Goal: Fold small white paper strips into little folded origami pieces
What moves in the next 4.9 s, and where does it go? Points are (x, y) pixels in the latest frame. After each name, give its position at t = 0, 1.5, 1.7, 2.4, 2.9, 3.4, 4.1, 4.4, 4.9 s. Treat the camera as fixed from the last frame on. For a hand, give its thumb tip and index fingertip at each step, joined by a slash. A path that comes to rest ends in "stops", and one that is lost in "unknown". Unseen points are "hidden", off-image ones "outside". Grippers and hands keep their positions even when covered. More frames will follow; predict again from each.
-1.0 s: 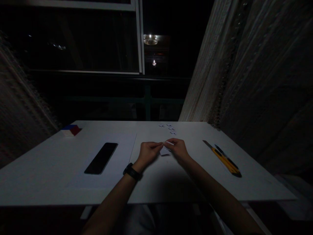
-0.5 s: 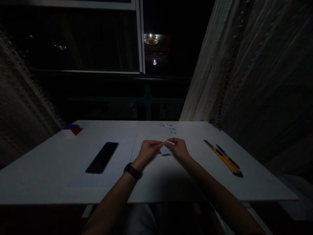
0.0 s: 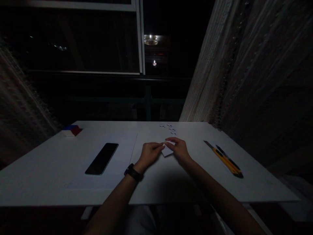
small folded white paper: (167, 149) (166, 151) (164, 152) (164, 154) (163, 153) (163, 153) (162, 146) stops
left hand: (164, 147)/(165, 145) (165, 148)/(164, 148) (165, 149)/(164, 150) (164, 150)/(162, 151) (165, 150)/(162, 150) (166, 149)/(164, 150) (163, 144)/(162, 145) (162, 143)/(161, 144) (161, 142)/(160, 139)
right hand: (165, 143)/(166, 141) (166, 143)/(167, 146) (164, 145)/(165, 148) (164, 148)/(166, 148) (165, 148)/(167, 148) (165, 146)/(167, 147) (163, 147)/(165, 144) (163, 144)/(167, 148) (163, 144)/(166, 150)

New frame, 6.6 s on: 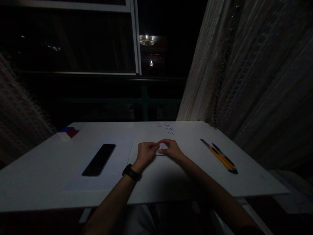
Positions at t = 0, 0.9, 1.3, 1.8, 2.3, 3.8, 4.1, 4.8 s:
right hand: (159, 152)/(158, 144) (161, 152)/(158, 146) (161, 151)/(159, 146) (160, 147)/(163, 146) (161, 144)/(164, 146) (161, 142)/(160, 144) (163, 142)/(163, 140) (160, 147)/(163, 140)

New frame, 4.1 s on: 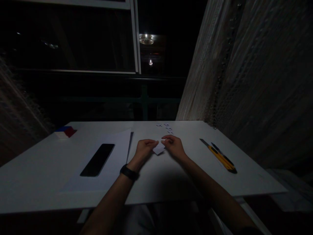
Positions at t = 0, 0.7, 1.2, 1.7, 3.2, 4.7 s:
right hand: (162, 141)/(162, 140) (160, 147)/(162, 140) (160, 147)/(163, 139) (161, 145)/(163, 139) (162, 142)/(164, 142) (162, 143)/(164, 146)

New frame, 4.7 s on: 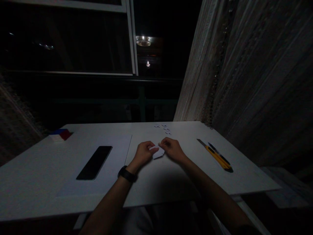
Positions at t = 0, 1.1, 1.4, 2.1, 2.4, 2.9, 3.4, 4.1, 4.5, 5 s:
small folded white paper: (157, 151) (157, 151) (157, 151) (155, 149) (154, 144) (153, 144) (154, 144) (156, 147) stops
left hand: (158, 148)/(156, 149) (158, 148)/(156, 149) (158, 148)/(156, 148) (157, 145)/(155, 146) (152, 140)/(152, 142) (151, 140)/(151, 141) (152, 140)/(152, 140) (154, 141)/(154, 145) stops
right hand: (159, 144)/(162, 147) (160, 144)/(164, 149) (161, 143)/(166, 150) (158, 146)/(163, 152) (162, 142)/(161, 143) (160, 146)/(161, 140) (160, 146)/(161, 140) (162, 146)/(159, 140) (163, 144)/(159, 141) (161, 145)/(157, 143)

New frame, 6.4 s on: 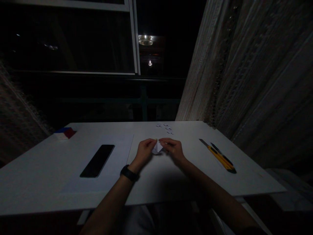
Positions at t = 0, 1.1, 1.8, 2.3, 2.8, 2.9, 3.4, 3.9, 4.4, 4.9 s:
right hand: (162, 144)/(160, 142) (160, 144)/(158, 143) (161, 145)/(159, 146) (161, 145)/(159, 146) (161, 146)/(159, 145) (160, 147)/(158, 145) (159, 148)/(163, 150) (160, 145)/(163, 148) (160, 145)/(161, 149) (159, 145)/(160, 149)

